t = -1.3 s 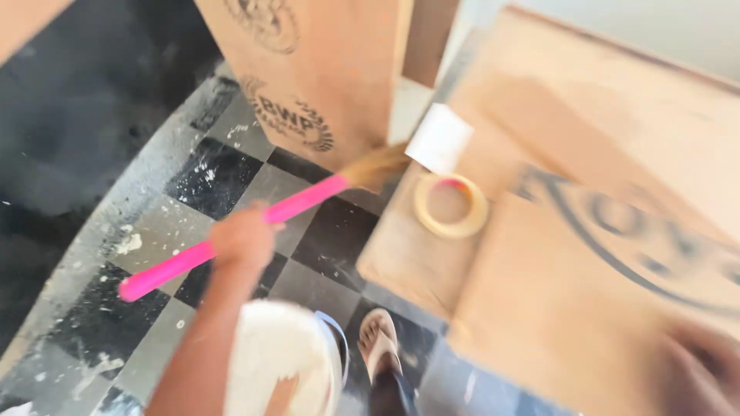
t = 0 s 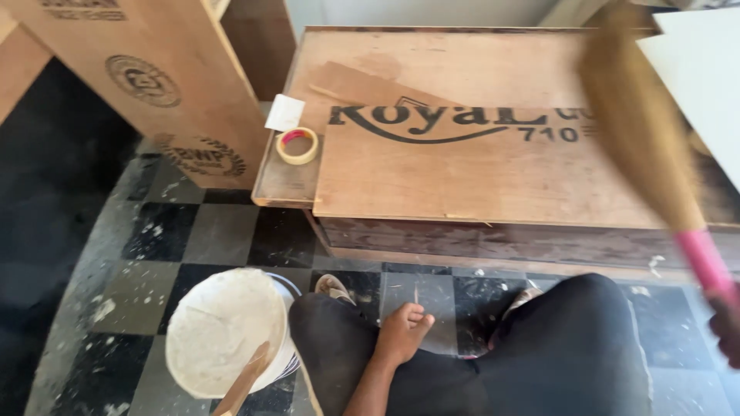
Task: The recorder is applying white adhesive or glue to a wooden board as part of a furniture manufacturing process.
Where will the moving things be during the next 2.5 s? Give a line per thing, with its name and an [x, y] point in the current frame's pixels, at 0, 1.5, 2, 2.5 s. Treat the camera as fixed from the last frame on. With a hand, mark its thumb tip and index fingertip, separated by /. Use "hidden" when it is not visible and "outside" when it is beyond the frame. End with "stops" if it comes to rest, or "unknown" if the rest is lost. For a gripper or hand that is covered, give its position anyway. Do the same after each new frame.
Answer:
flat wooden glue stick: [243, 381] [249, 366] [242, 376] outside
left hand: [430, 316]/[419, 308] [241, 355]/[217, 359] [239, 388]/[227, 386] outside

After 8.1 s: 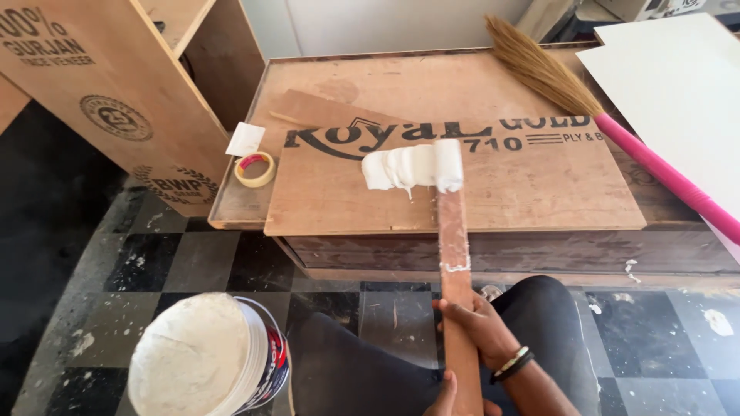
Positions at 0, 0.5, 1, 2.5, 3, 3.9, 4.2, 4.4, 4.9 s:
flat wooden glue stick: [456, 277] [486, 268] [257, 308] [199, 379] stops
small white spreader card: [245, 140] [245, 140] [245, 140] [245, 140] [250, 97] [345, 164] [340, 193] [440, 176] [516, 172]
plywood board printed Royal Gold: [451, 173] [451, 173] [451, 173] [391, 178] [393, 180] [432, 185] [425, 190] [432, 196] [396, 222]
right hand: [443, 301]/[443, 298] [451, 319]/[442, 309] outside/[221, 408] [273, 129]/[280, 115] [280, 92]/[281, 83] [363, 183]/[363, 177] [361, 195]/[349, 204] [468, 175]/[448, 188] [530, 188]/[531, 188]

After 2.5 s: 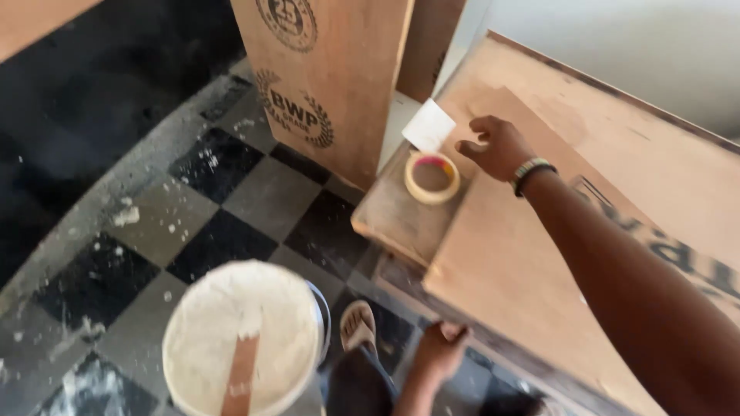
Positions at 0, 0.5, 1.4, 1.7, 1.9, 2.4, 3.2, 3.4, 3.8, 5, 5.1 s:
small white spreader card: [428, 126] [504, 122] [547, 250] [530, 291] [674, 333] outside [530, 249] [610, 235] [603, 240] [574, 359] [585, 368]
plywood board printed Royal Gold: [590, 289] [584, 289] [601, 300] [584, 298] [587, 307] [511, 298] [611, 294] [604, 296] [600, 290] [616, 309] [617, 310]
left hand: [469, 330]/[463, 334] [456, 318]/[441, 317] [449, 328]/[439, 330] [444, 330]/[438, 329] [450, 329]/[441, 311] [440, 324]/[436, 301] [433, 227]/[427, 208] [435, 234]/[430, 215] [438, 229]/[434, 213] [437, 217]/[416, 221] [436, 216]/[417, 223]
right hand: [458, 144]/[470, 128] [518, 118]/[517, 103] [540, 268]/[539, 258] [541, 290]/[518, 290] [693, 338]/[652, 336] outside/[738, 376] [562, 243]/[564, 244] [601, 257]/[604, 249] [597, 262]/[589, 249] [590, 374]/[578, 352] [612, 387]/[594, 360]

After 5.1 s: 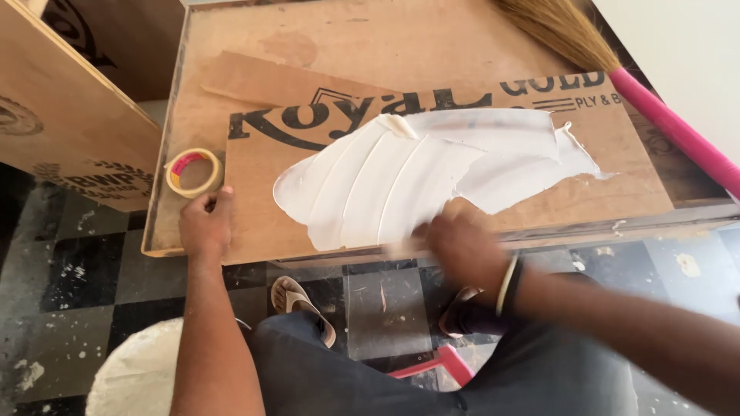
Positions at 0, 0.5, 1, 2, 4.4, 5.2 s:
small white spreader card: [405, 246] [456, 203] [487, 193] [557, 157] [552, 146] [306, 162]
plywood board printed Royal Gold: [437, 171] [434, 171] [428, 175] [411, 173] [400, 172] [466, 131]
left hand: [229, 188]/[225, 202] [226, 190]/[222, 202] [226, 189]/[223, 203] [217, 189]/[209, 204] [200, 189]/[194, 203] [255, 161]/[253, 174]
right hand: [441, 245]/[419, 231] [475, 210]/[459, 198] [507, 201]/[498, 193] [568, 171]/[555, 163] [576, 160]/[559, 145] [324, 171]/[327, 164]

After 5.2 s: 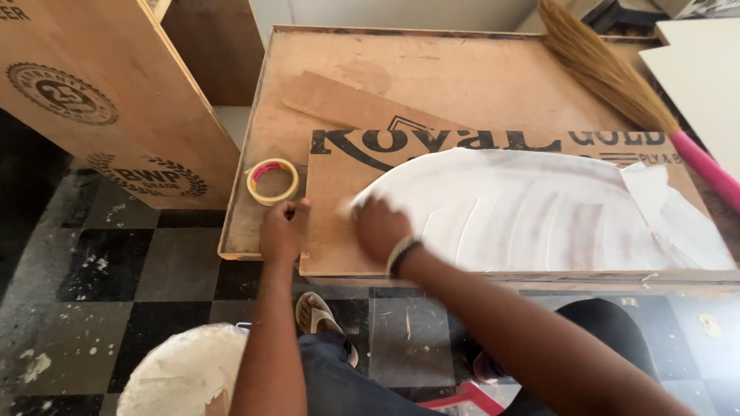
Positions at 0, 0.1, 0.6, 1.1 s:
small white spreader card: [350, 208] [354, 227] [334, 178] hidden
plywood board printed Royal Gold: [509, 205] [498, 201] [498, 215] [483, 208]
left hand: [304, 200]/[297, 211] [305, 201]/[300, 213] [315, 204]/[309, 218] [314, 209]/[310, 222]
right hand: [368, 220]/[370, 213] [391, 216]/[392, 205] [356, 186]/[362, 182] [433, 152]/[438, 155]

